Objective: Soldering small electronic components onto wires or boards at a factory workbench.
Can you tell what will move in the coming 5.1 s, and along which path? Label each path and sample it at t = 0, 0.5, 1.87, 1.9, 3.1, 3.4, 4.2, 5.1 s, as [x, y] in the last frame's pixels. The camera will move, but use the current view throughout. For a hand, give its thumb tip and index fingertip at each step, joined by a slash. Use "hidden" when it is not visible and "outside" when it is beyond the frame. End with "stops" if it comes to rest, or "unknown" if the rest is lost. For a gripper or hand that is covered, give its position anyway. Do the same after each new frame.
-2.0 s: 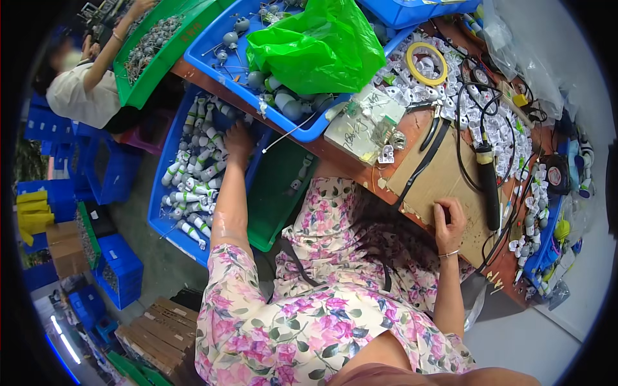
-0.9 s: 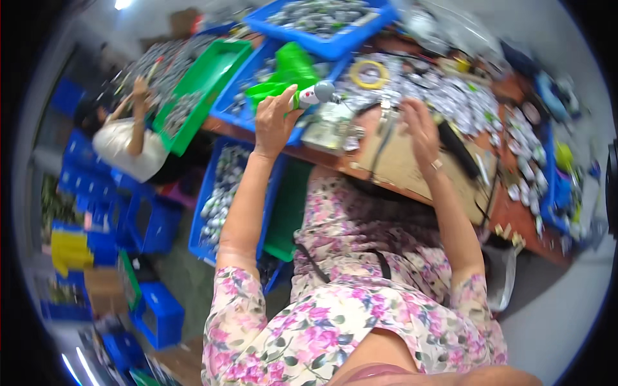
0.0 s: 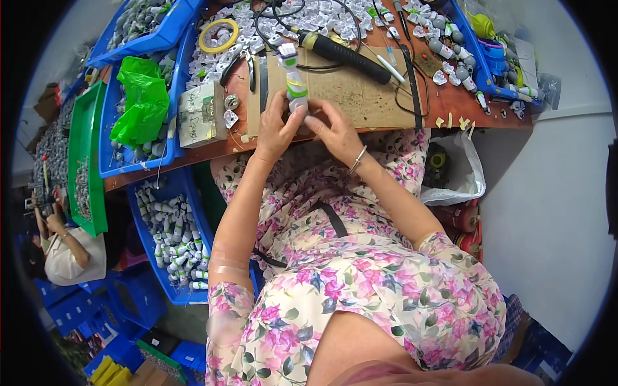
white and green toy robot arm with gray ball joint: [296, 94] [300, 89] [295, 93] [295, 94] [279, 85] [257, 91] [224, 124] [173, 110]
white toy robot hand: [288, 53] [298, 54] [293, 55] [294, 55] [270, 42] [204, 83] [172, 133] [136, 114]
left hand: [303, 107]/[295, 94] [308, 110]/[298, 93] [294, 108]/[293, 92] [295, 108]/[293, 91] [284, 98]/[278, 79] [272, 102]/[252, 85] [238, 132]/[212, 114] [180, 114]/[165, 104]
right hand: [308, 115]/[309, 102] [271, 126]/[278, 120] [459, 119]/[463, 125] [461, 119]/[464, 124] [329, 62]/[331, 40] [284, 83]/[275, 101] [230, 99]/[229, 97] [219, 96]/[223, 101]

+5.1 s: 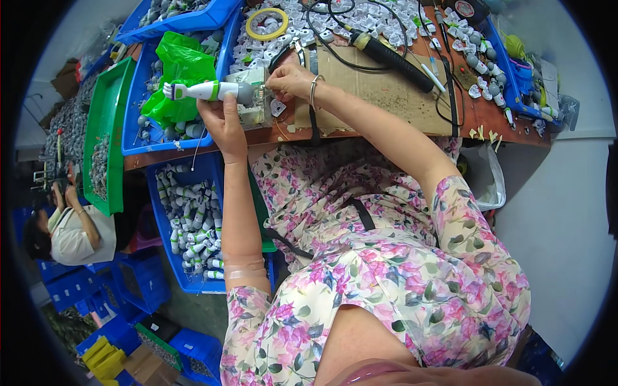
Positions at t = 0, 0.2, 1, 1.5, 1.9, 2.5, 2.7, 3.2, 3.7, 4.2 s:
white and green toy robot arm with gray ball joint: [216, 92] [226, 82] [235, 82] [232, 82] [278, 76] [351, 92] [356, 95] [357, 100] stops
black corded electric screwdriver: [392, 61] [392, 61] [392, 61] [392, 61] [383, 49] [430, 33] [456, 38] [449, 37] [421, 35] [422, 37]
white toy robot hand: [175, 91] [186, 75] [196, 69] [196, 70] [267, 40] [380, 84] [383, 89] hidden hidden hidden
left hand: [228, 95]/[209, 84] [236, 88]/[218, 77] [245, 89]/[229, 75] [241, 89]/[226, 75] [288, 95]/[274, 71] [342, 103]/[338, 83] [348, 107]/[347, 89] [351, 112]/[352, 91] stops
right hand: [263, 84]/[266, 89] [262, 84]/[266, 89] [264, 87]/[268, 93] [271, 88]/[275, 91] [374, 59]/[379, 41] [387, 12]/outside [398, 18]/[418, 2] [384, 47]/[410, 22] [361, 68]/[388, 16] [367, 51]/[400, 22]

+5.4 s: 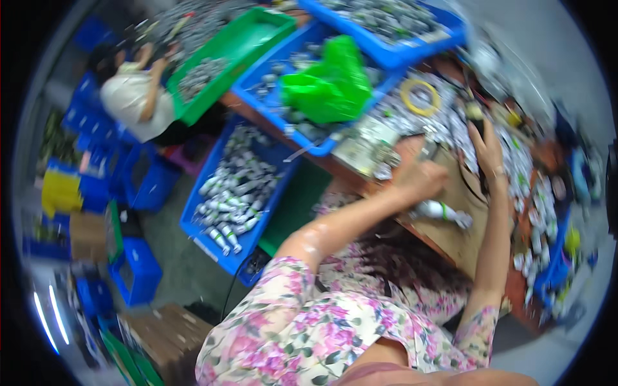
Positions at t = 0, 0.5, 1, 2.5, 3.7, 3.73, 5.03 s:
white and green toy robot arm with gray ball joint: [439, 210] [439, 210] [439, 210] [442, 188] [446, 189] [447, 188] [442, 192]
black corded electric screwdriver: [477, 125] [458, 136] [468, 145] stops
small blue-handled screwdriver: hidden hidden [510, 222] [477, 228] hidden hidden [450, 209]
white toy robot hand: [464, 220] [464, 220] [464, 220] [457, 157] [465, 159] [465, 159] [458, 165]
left hand: [443, 182]/[442, 179] [435, 181]/[428, 181] [445, 175]/[444, 163] [440, 197]/[441, 171] [450, 205]/[447, 201] [450, 204]/[447, 201] [435, 197]/[439, 169]
right hand: [472, 124]/[477, 113] [454, 134]/[465, 117] [504, 231]/[508, 226] [469, 215]/[468, 212] [457, 163]/[460, 175] [457, 163]/[460, 175] [448, 215]/[451, 204]

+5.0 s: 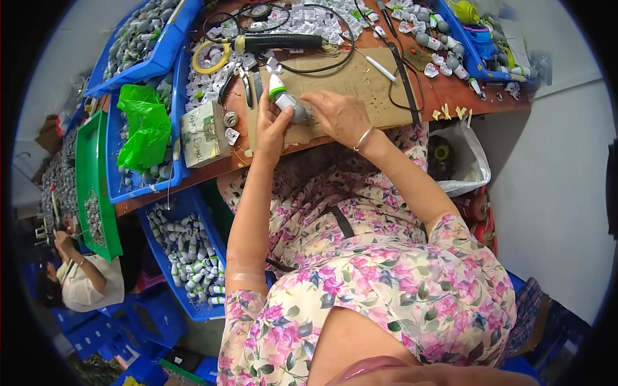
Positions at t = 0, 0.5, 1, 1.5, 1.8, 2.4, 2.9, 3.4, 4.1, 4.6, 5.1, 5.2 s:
white and green toy robot arm with gray ball joint: [283, 98] [286, 99] [283, 104] [268, 124] [265, 125] [271, 130] [272, 130] [269, 128] [285, 124] [298, 104] [304, 102] [305, 103]
small blue-handled screwdriver: [303, 101] [344, 68] [371, 49] [383, 58] stops
white toy robot hand: [273, 66] [272, 68] [269, 68] [290, 86] [285, 81] [275, 73] [267, 67] [269, 74] stops
white and green plastic half shell: hidden hidden [297, 92] [297, 92] [297, 92] [297, 92] [297, 92] [286, 68] stops
white and green plastic half shell: hidden hidden [272, 88] [271, 105] [268, 105] [276, 108] [277, 106] [276, 105] [301, 104] [306, 100] [311, 100] [312, 101]
left hand: [290, 107]/[275, 85] [295, 108]/[274, 85] [284, 108]/[270, 85] [261, 118]/[264, 104] [258, 115]/[263, 105] [267, 108]/[274, 110] [268, 108]/[276, 114] [266, 106]/[271, 110] [291, 93]/[293, 100] [296, 102]/[293, 103] [302, 106]/[298, 105] [303, 106]/[299, 104]
right hand: [313, 107]/[305, 97] [309, 94]/[304, 88] [374, 52]/[375, 47] [279, 52]/[279, 41] [276, 98]/[276, 90] [284, 101]/[282, 94] [263, 69]/[265, 62] [284, 86]/[273, 69] [303, 112]/[299, 97] [310, 108]/[309, 91] [371, 63]/[374, 56] [356, 69]/[360, 57]

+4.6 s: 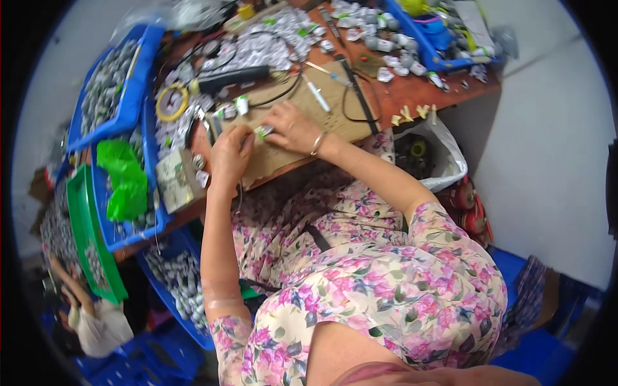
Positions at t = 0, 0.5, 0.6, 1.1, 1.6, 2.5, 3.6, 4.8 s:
black-handled cutting pliers: [199, 124] [199, 124] [199, 124] [195, 123] [211, 117] [271, 93] [308, 123] [283, 128]
left hand: [254, 136]/[252, 137] [261, 138]/[257, 137] [262, 138]/[259, 136] [267, 143]/[263, 132] [271, 143]/[268, 136] [272, 124]/[259, 114] [270, 136]/[265, 130] [259, 133]/[256, 131]
right hand: [269, 138]/[266, 122] [321, 81]/[323, 73] [307, 90]/[310, 77] [208, 135]/[208, 121] [208, 111]/[211, 110] [291, 85]/[281, 82] [313, 133]/[312, 114] [288, 138]/[295, 119]

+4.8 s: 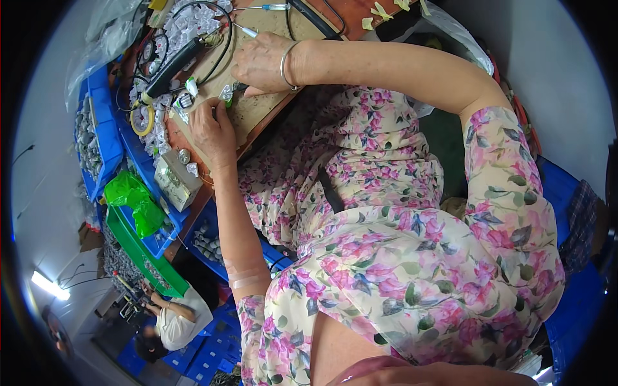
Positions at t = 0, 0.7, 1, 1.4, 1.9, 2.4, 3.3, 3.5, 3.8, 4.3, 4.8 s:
black-handled cutting pliers: [239, 88] [234, 90] [236, 92] [240, 87] [243, 88] [244, 86] [248, 62] [248, 62] [248, 62] [239, 53] [239, 48]
white and green plastic half shell: [227, 95] [227, 96] [227, 96] [228, 97] [231, 98] [229, 101] [305, 82] [417, 52] hidden hidden hidden
left hand: [222, 103]/[218, 102] [223, 104]/[220, 103] [222, 104]/[220, 104] [223, 106]/[220, 103] [226, 107]/[224, 102] [218, 108]/[215, 105] [217, 119]/[214, 116] stops
right hand: [251, 94]/[251, 72] [241, 82]/[242, 73] [248, 91]/[248, 78] [252, 87]/[247, 69] [254, 90]/[248, 74] [254, 88]/[253, 71] [322, 92]/[321, 79] [414, 50]/[416, 34] [287, 102]/[282, 96] [261, 62]/[249, 54] [222, 105]/[226, 98]

